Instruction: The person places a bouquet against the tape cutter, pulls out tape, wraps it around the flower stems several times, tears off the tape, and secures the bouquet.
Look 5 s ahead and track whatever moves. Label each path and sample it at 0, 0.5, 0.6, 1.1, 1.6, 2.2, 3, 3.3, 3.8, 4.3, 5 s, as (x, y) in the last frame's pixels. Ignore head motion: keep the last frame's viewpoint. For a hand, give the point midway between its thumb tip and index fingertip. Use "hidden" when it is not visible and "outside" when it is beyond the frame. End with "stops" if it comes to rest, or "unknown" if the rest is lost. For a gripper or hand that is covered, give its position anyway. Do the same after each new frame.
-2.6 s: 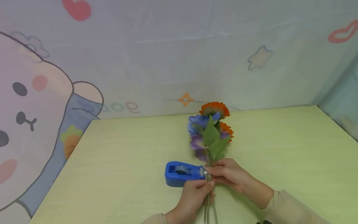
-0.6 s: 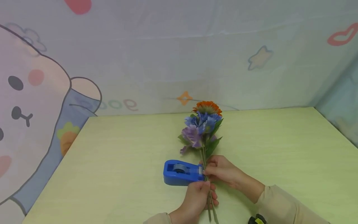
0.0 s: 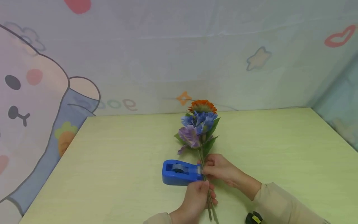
artificial flower bouquet: (199, 138) (199, 137) (199, 138) (198, 138) (201, 140) (209, 136) (220, 120) (217, 118) (193, 123) (211, 121) (214, 122)
left hand: (215, 179) (215, 180) (214, 180) (216, 180) (216, 180) (219, 177) (225, 171) (221, 168) (208, 163) (216, 168) (220, 167)
right hand: (204, 165) (204, 164) (204, 164) (204, 165) (206, 165) (210, 163) (220, 158) (218, 156) (224, 146) (214, 149) (214, 154)

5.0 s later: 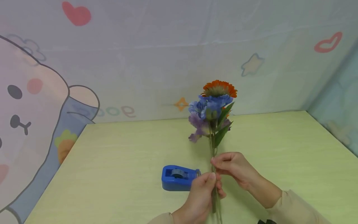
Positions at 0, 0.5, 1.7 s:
artificial flower bouquet: (213, 126) (222, 131) (218, 140)
left hand: (221, 171) (229, 172) (228, 176)
right hand: (214, 158) (222, 154) (221, 160)

